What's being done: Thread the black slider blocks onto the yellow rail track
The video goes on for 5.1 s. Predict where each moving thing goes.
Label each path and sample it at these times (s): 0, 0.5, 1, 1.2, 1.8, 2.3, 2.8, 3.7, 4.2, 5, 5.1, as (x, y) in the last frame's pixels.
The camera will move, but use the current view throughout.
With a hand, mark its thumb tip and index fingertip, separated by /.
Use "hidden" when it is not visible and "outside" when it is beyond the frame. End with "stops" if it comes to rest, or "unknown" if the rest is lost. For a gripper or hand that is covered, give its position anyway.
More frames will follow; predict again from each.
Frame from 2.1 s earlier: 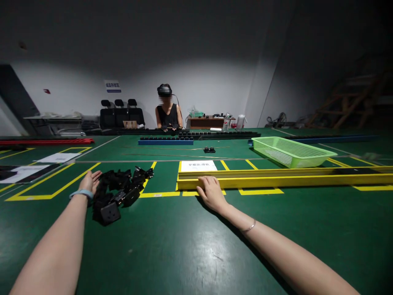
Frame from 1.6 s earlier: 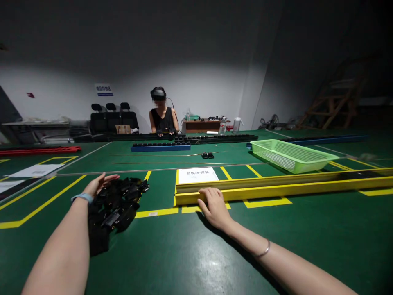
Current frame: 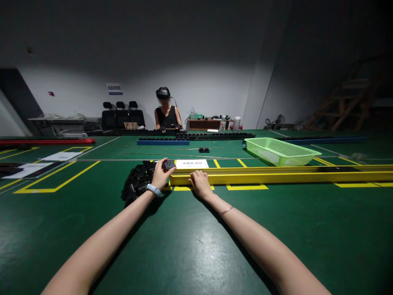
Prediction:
black slider block: (169, 165) (174, 174) (176, 175) (176, 175) (176, 174) (177, 175) (176, 174) (176, 175) (178, 175) (182, 175) (183, 174)
left hand: (174, 169)/(169, 158) (179, 177)/(174, 168) (180, 178)/(176, 169) stops
right hand: (190, 179)/(190, 177) (201, 181)/(202, 179) (201, 181)/(201, 178) (201, 181)/(201, 178) (201, 181)/(202, 178) (201, 182)/(202, 179) (201, 182)/(202, 179) (201, 181)/(201, 179) (201, 181)/(201, 179) (204, 189)/(194, 184) (203, 190)/(193, 182)

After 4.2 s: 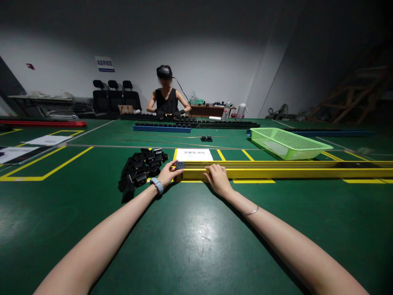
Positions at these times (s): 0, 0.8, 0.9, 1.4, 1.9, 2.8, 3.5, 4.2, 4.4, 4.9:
black slider block: (180, 166) (185, 166) (185, 165) (188, 165) (191, 165) (198, 165) (202, 165) (203, 166) (204, 165) (207, 165)
left hand: (183, 170)/(179, 160) (183, 170)/(178, 160) (183, 170)/(179, 160) (184, 170)/(181, 161) (185, 171)/(187, 170) (172, 167)/(175, 164) (168, 169)/(161, 159) (169, 167)/(169, 163) (170, 169)/(164, 160) (175, 167)/(168, 158)
right hand: (205, 174)/(206, 170) (209, 182)/(198, 177) (208, 183)/(197, 174) (206, 182)/(198, 168) (206, 182)/(199, 167) (208, 180)/(202, 167) (212, 180)/(207, 165) (210, 181)/(205, 165) stops

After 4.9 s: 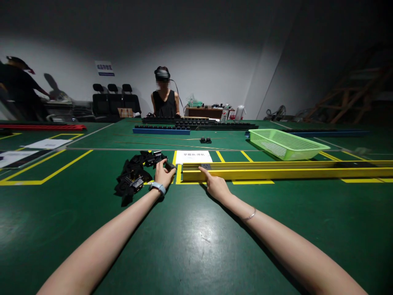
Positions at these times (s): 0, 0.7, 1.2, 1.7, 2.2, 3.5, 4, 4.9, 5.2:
black slider block: (206, 166) (208, 167) (211, 167) (216, 167) (218, 167) stops
black slider block: (169, 166) (177, 167) (177, 168) (178, 167) (178, 167) (186, 167) (189, 167) (197, 167) (198, 167)
left hand: (174, 169)/(168, 160) (178, 172)/(176, 161) (177, 171)/(176, 161) (177, 172)/(177, 161) (178, 172)/(177, 162) (180, 171)/(179, 162) (184, 173)/(183, 163) (185, 176)/(184, 171) (184, 174)/(184, 173)
right hand: (211, 184)/(202, 167) (211, 183)/(204, 169) (212, 182)/(208, 170) (216, 182)/(212, 169) (218, 181)/(215, 170) (208, 186)/(201, 170) (202, 185)/(194, 170) (198, 184)/(191, 169) (199, 183)/(193, 170)

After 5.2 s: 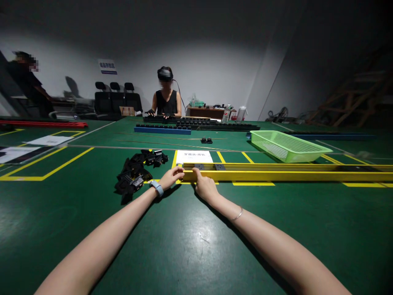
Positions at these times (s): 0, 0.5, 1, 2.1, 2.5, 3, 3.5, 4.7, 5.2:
black slider block: (199, 167) (203, 167) (209, 167) stops
black slider block: hidden hidden hidden hidden (167, 165) (174, 165) stops
left hand: (185, 174)/(185, 172) (178, 167)/(178, 166) (169, 169)/(164, 161) unknown
right hand: (200, 184)/(195, 170) (203, 184)/(199, 171) (207, 183)/(204, 170) stops

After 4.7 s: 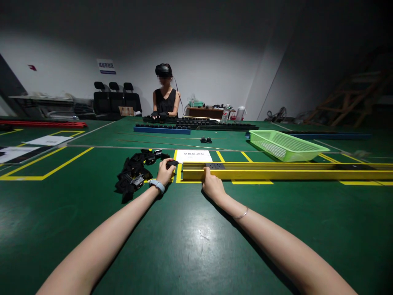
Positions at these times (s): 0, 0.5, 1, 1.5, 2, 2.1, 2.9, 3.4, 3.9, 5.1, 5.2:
black slider block: (173, 164) (175, 165) (178, 166) (179, 166) (179, 166) (179, 167) (181, 166) (186, 166) (188, 166) (192, 166) (192, 166)
left hand: (174, 166)/(173, 161) (180, 169)/(174, 160) (182, 170)/(177, 161) (182, 171)/(178, 162) (182, 172)/(179, 162) (182, 172)/(179, 163) (183, 171)/(180, 161) (183, 172)/(181, 162) (183, 169)/(180, 161) (185, 173)/(184, 161) (183, 170)/(183, 162)
right hand: (207, 181)/(205, 170) (209, 181)/(206, 170) (208, 181)/(205, 170) (208, 181)/(206, 170) (207, 181)/(205, 170) (207, 180)/(205, 170) (208, 181)/(205, 170) (207, 181)/(205, 170) (206, 181)/(202, 167) (203, 182)/(193, 165) (203, 182)/(194, 165)

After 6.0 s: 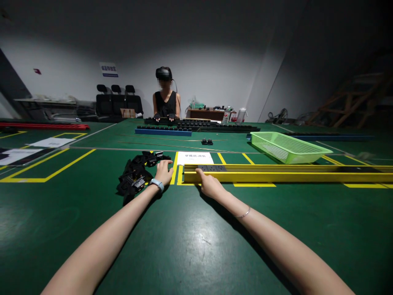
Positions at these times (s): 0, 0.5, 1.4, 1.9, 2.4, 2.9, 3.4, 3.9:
yellow rail track: (284, 175) (284, 175) (283, 175) (280, 175) (270, 176) stops
black slider block: (222, 168) (222, 168) (225, 168) (218, 168) (207, 168) stops
black slider block: (212, 168) (212, 168) (216, 168) (209, 168) (198, 168) (198, 168) (198, 168) (201, 169)
black slider block: (203, 168) (203, 168) (207, 168) (199, 168) (189, 168) (188, 167) (189, 168) (192, 168)
left hand: (172, 169)/(174, 164) (190, 177)/(191, 174) (189, 176)/(190, 175) (181, 174)/(182, 174) (173, 177)/(172, 175) (179, 175)/(177, 175) stops
right hand: (205, 186)/(197, 171) (204, 185)/(197, 173) (206, 183)/(201, 173) (196, 182)/(194, 172) (184, 183)/(182, 172) (185, 181)/(183, 174) (185, 181)/(183, 174) (187, 182)/(186, 172)

